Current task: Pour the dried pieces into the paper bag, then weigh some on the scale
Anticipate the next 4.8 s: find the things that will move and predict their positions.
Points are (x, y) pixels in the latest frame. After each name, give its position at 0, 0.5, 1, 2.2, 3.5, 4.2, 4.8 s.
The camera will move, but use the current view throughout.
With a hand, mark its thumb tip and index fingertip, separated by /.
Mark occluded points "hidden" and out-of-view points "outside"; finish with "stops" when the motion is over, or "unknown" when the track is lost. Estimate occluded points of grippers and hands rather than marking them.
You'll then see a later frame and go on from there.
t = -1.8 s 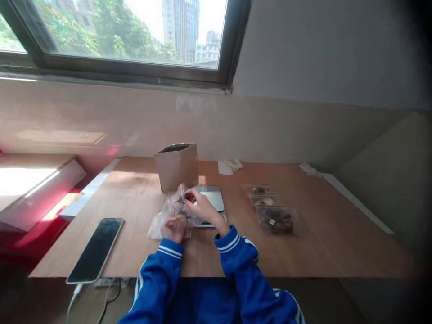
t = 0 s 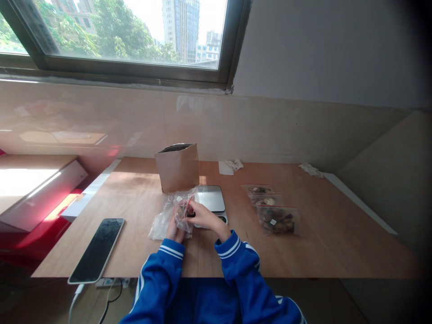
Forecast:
brown paper bag: (178, 168) (178, 168) (178, 168) (178, 168) (177, 176) (177, 178) (177, 169)
handful of dark dried pieces: (189, 212) (191, 209) (190, 208) (196, 185) (177, 160) (179, 163) hidden
right hand: (183, 221)/(178, 207) (187, 214)/(183, 208) (185, 216)/(181, 205) (192, 187)/(192, 181) (176, 162)/(172, 163) (181, 165)/(173, 164) (194, 182)/(185, 186)

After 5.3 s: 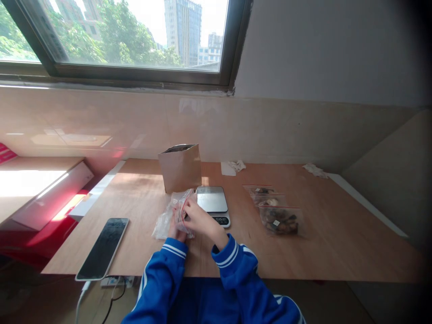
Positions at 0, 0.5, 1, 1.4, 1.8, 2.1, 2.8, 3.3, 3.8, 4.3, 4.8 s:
clear zip bag of dark dried pieces: (181, 212) (183, 206) (182, 207) (182, 208) (183, 211) (203, 211) (191, 213) (182, 216) (184, 212) (186, 212) (178, 215)
clear zip bag of brown dried slices: (281, 221) (281, 221) (281, 221) (281, 221) (281, 221) (281, 221) (281, 221) (283, 220) (283, 218) (260, 205) (224, 209)
small dark dried piece: (185, 216) (189, 208) (181, 153) hidden hidden hidden hidden hidden hidden hidden hidden
right hand: (180, 222)/(176, 212) (185, 211)/(184, 213) (189, 153)/(188, 154) (182, 150)/(179, 153) (194, 181)/(195, 179) (215, 190)/(213, 192) (199, 222)/(201, 216) (260, 218)/(265, 212) (276, 222)/(275, 218) (263, 211)/(257, 204) (245, 216)/(234, 209)

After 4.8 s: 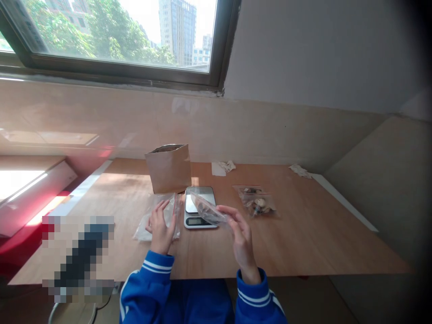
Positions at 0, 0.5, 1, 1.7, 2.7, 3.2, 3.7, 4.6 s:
clear zip bag of brown dried slices: (208, 210) (191, 222) (193, 227) (195, 230) (190, 231) (169, 221) (166, 219) (162, 216)
handful of brown dried slices: hidden hidden hidden hidden (186, 227) (170, 220) (170, 213) (173, 200)
left hand: (174, 214)/(170, 204) (189, 217)/(190, 228) (193, 220)/(192, 235) (194, 223)/(188, 242) (180, 215)/(197, 219) (161, 213)/(180, 211) unknown
right hand: (230, 217)/(220, 210) (210, 232)/(197, 233) (192, 230)/(197, 240) (195, 226)/(194, 244) (214, 220)/(211, 232) (185, 222)/(183, 220) (167, 216)/(163, 208) (167, 208)/(168, 199)

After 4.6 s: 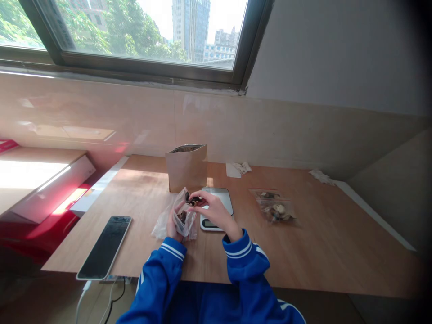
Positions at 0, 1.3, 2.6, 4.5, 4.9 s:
brown paper bag: (187, 168) (187, 168) (187, 168) (187, 176) (186, 177)
handful of brown dried slices: (182, 217) (180, 218) (190, 200) (188, 159) hidden
right hand: (189, 208)/(189, 199) (191, 177)/(181, 177) (186, 208)/(183, 193) (188, 162)/(183, 156) (192, 163)/(188, 158)

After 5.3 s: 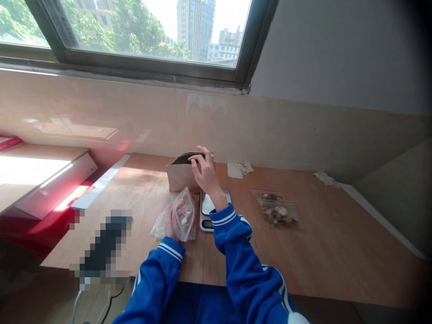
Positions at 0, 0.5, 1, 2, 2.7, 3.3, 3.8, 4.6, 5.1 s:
clear zip bag of brown dried slices: (183, 214) (196, 219) (213, 220) (199, 229) (176, 217) stops
clear zip bag of pale and dark dried pieces: (279, 213) (279, 213) (279, 213) (279, 213) (279, 213) (273, 213) (234, 231) (200, 214) (202, 216)
left hand: (176, 204)/(185, 202) (186, 208)/(190, 206) (186, 202)/(194, 201) (198, 228)/(197, 230) (171, 209)/(163, 209) (190, 217)/(190, 209) (195, 212)/(200, 211) (200, 216)/(203, 223) (200, 216)/(199, 229)
right hand: (196, 160)/(191, 161) (213, 201)/(209, 201) (230, 202)/(224, 201) (218, 208)/(214, 205) (266, 221)/(274, 213) (278, 223)/(278, 219) (251, 208)/(246, 209) (199, 225)/(199, 232) (207, 219)/(208, 230)

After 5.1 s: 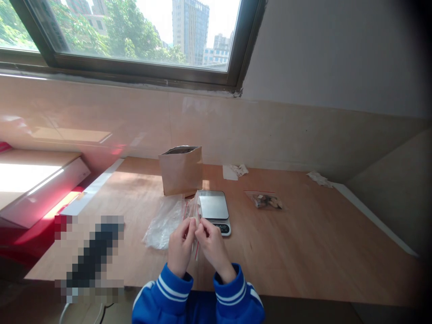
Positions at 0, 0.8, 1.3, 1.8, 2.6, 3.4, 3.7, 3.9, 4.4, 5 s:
clear zip bag of pale and dark dried pieces: (194, 221) (193, 225) (186, 220) (183, 214) hidden (177, 216) stops
brown paper bag: (182, 171) (182, 171) (182, 171) (182, 171) (182, 171) (182, 171) (179, 178) stops
handful of pale and dark dried pieces: hidden (189, 222) (182, 221) (183, 217) (189, 209) (180, 148) (178, 154) (176, 159) (179, 161) hidden
left hand: (193, 221)/(193, 234) (178, 218)/(195, 211) (173, 210)/(183, 202) (173, 204)/(181, 196) unknown
right hand: (200, 224)/(202, 235) (213, 220)/(213, 227) (186, 230)/(180, 202) (184, 224)/(184, 209) (185, 218)/(191, 202) (178, 154)/(180, 138) (177, 158)/(175, 150) (173, 163)/(175, 156) (175, 164)/(177, 159) (181, 165)/(182, 169)

